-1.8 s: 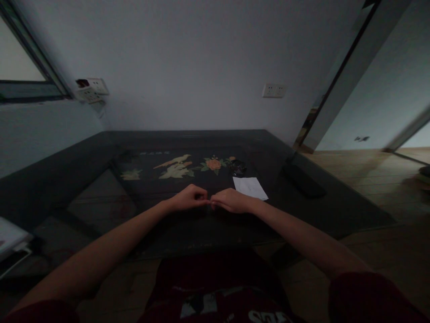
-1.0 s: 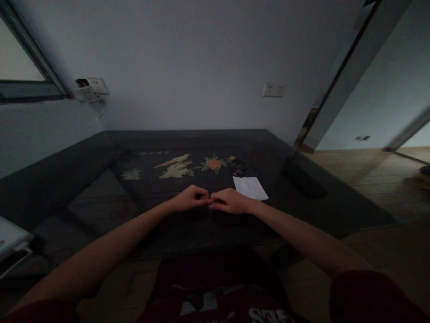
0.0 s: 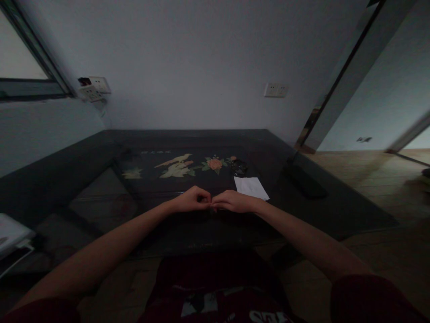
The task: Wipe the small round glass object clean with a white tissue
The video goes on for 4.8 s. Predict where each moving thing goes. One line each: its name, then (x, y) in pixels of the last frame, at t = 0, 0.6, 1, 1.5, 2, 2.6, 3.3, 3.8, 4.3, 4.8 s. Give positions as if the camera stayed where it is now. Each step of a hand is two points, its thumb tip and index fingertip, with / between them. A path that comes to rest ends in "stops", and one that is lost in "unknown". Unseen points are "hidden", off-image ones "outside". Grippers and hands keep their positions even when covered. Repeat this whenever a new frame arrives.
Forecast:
small round glass dish: (241, 168) (241, 168) (241, 168) (241, 168) (241, 168) (241, 168) (241, 168) (236, 163) (174, 162) (171, 166)
white tissue: (251, 188) (251, 188) (251, 188) (251, 188) (251, 188) (251, 188) (251, 188) (251, 189) (244, 190) (243, 189)
left hand: (214, 207)/(208, 209) (211, 205)/(207, 206) (212, 205)/(208, 206) (212, 205)/(208, 206) (214, 207)/(207, 208) (214, 203)/(214, 206) (243, 170)/(237, 155) (240, 170)/(232, 154) (180, 164)/(170, 151) (176, 172)/(172, 157)
right hand: (213, 208)/(214, 214) (213, 207)/(212, 213) (215, 207)/(211, 213) (213, 207)/(211, 211) (212, 206)/(215, 213) (244, 155)/(246, 169) (250, 183)/(251, 176) (249, 183)/(248, 179) (241, 180)/(240, 179) (241, 181)/(240, 180)

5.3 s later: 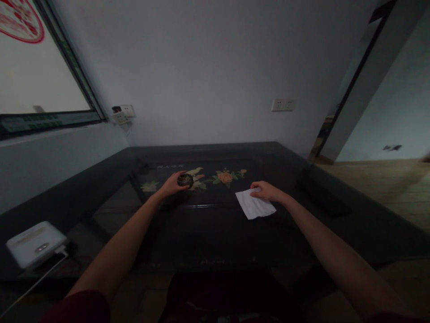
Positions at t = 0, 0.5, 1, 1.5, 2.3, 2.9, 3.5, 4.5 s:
white tissue: (255, 204) (210, 200) (181, 211) (174, 210) (178, 207) stops
left hand: (189, 187)/(187, 172) (189, 187)/(187, 172) (188, 187)/(187, 174) (192, 187)/(190, 174) (187, 175)/(188, 167) (231, 231)/(224, 233) (226, 227)/(222, 228) (226, 225)/(223, 228)
right hand: (252, 194)/(251, 193) (214, 192)/(213, 184) (183, 206)/(179, 197) (172, 222)/(173, 208) (190, 208)/(189, 201) (229, 215)/(233, 220) (232, 226)/(238, 225) (231, 219)/(236, 220)

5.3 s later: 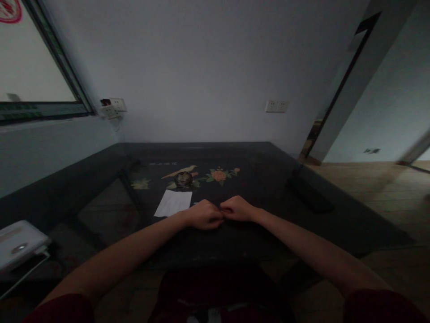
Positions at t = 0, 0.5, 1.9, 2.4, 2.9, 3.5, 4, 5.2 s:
small round glass dish: (183, 180) (183, 180) (183, 180) (183, 180) (183, 180) (183, 180) (183, 179) (208, 189)
white tissue: (173, 203) (173, 203) (173, 203) (173, 203) (173, 203) (173, 203) (170, 207) (227, 182)
left hand: (220, 222)/(216, 224) (220, 222)/(215, 224) (220, 222)/(217, 224) (220, 222)/(216, 224) (221, 222)/(217, 224) (185, 172)/(183, 169) (187, 186)/(184, 171) (211, 199)/(208, 177)
right hand: (224, 214)/(230, 214) (224, 214)/(230, 214) (224, 213)/(230, 215) (224, 213)/(230, 215) (224, 214)/(230, 215) (220, 211)/(230, 212) (179, 208)/(180, 196) (231, 184)/(230, 185)

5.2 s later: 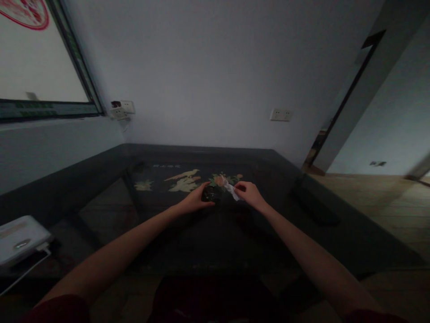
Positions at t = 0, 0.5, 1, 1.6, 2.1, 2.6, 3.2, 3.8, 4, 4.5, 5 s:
small round glass dish: (212, 194) (216, 199) (220, 189) (219, 184) (215, 191) (216, 193) (218, 193) stops
white tissue: (230, 188) (228, 196) (232, 183) (234, 178) (240, 176) (219, 202) (216, 205) (218, 204) (216, 205) (228, 198) (216, 207)
left hand: (213, 205)/(211, 182) (214, 212)/(214, 194) (220, 203)/(217, 177) (210, 182)/(217, 181) (205, 184)/(215, 182) (209, 184)/(219, 185) (210, 186)/(220, 186) (211, 186)/(220, 186) (211, 186)/(220, 188) (212, 186)/(222, 187) (211, 185)/(219, 189)
right hand: (234, 190)/(233, 192) (228, 194)/(229, 195) (232, 184)/(234, 186) (234, 180)/(235, 180) (242, 179)/(244, 179) (225, 206)/(222, 202) (213, 214)/(212, 199) (218, 208)/(214, 199) (214, 211)/(211, 196) (221, 206)/(219, 203) (215, 212)/(211, 200)

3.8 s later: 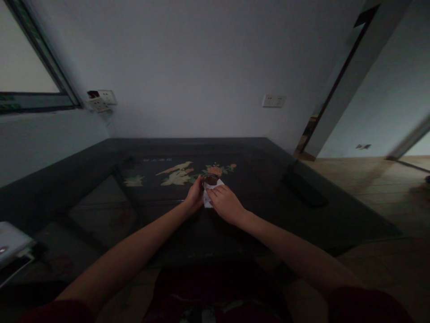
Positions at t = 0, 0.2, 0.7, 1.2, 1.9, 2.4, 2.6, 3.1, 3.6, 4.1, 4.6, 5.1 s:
white tissue: (210, 195) (207, 197) (220, 188) (208, 198) (211, 195) (212, 195) (215, 186) (210, 196) (214, 188) (212, 194) (212, 194) (217, 186)
right hand: (210, 199)/(206, 190) (207, 202)/(203, 188) (214, 197)/(212, 194) (208, 203)/(204, 191) (213, 202)/(205, 191) (213, 200)/(205, 193) (214, 196)/(211, 193) (213, 199)/(205, 188) (215, 197)/(211, 195) (214, 199)/(206, 193) (215, 200)/(205, 193) (216, 197)/(213, 197)

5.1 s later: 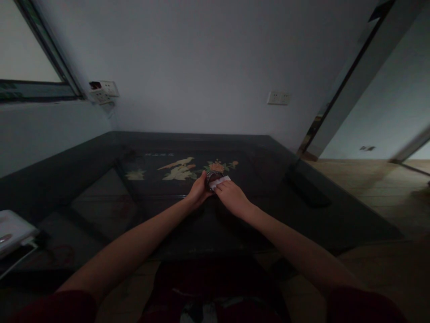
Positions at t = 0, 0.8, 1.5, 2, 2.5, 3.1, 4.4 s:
white tissue: (219, 183) (215, 190) (211, 193) (220, 183) (214, 193) (220, 183) (219, 183)
right hand: (218, 193)/(214, 193) (217, 196)/(209, 191) (214, 197)/(206, 182) (218, 193)/(215, 192) (217, 195)/(206, 186) (219, 194)/(215, 190) (220, 194)/(212, 191)

